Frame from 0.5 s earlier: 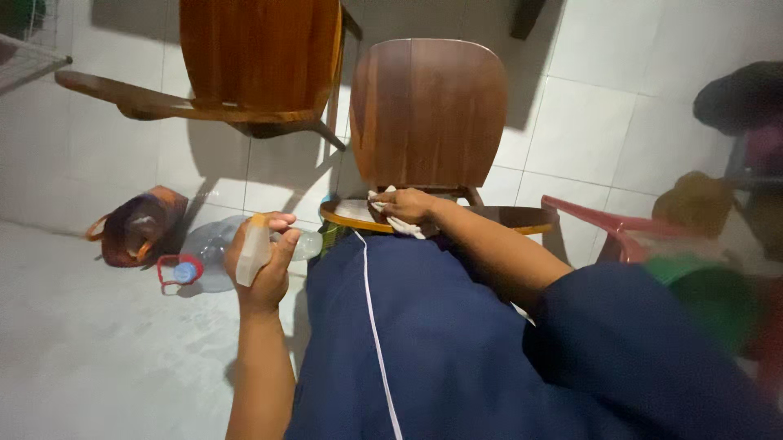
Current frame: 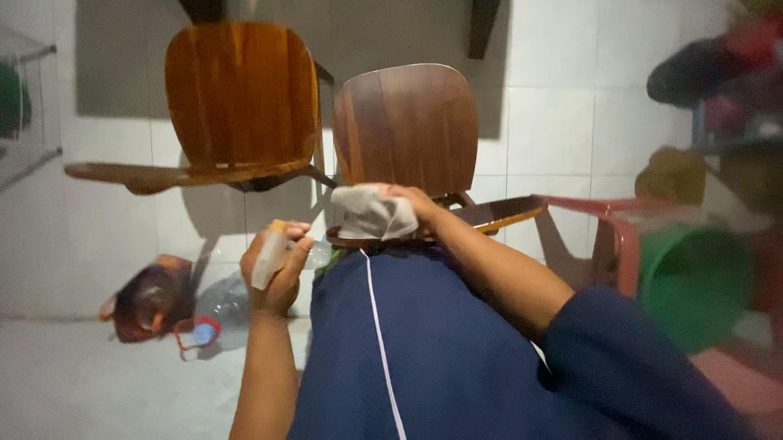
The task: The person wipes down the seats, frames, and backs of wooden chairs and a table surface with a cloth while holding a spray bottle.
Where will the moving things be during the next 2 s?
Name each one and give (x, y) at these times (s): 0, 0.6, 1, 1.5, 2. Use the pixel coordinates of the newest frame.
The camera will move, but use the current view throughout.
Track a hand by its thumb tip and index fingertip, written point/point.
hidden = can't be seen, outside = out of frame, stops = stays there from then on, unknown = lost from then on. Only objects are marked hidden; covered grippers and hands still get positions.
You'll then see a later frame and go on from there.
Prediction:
white cleaning cloth: (373, 213) (472, 198) (585, 196) (630, 130) (656, 32)
spray bottle with yellow nozzle: (274, 253) (393, 224) (478, 229) (540, 188) (573, 118)
left hand: (311, 240)/(298, 233) (422, 232)/(405, 228) (505, 236)/(488, 231) (570, 192)/(551, 184) (602, 111)/(586, 107)
right hand: (381, 196)/(365, 198) (502, 191)/(462, 162) (625, 190)/(588, 148) (667, 115)/(621, 85) (695, 7)/outside

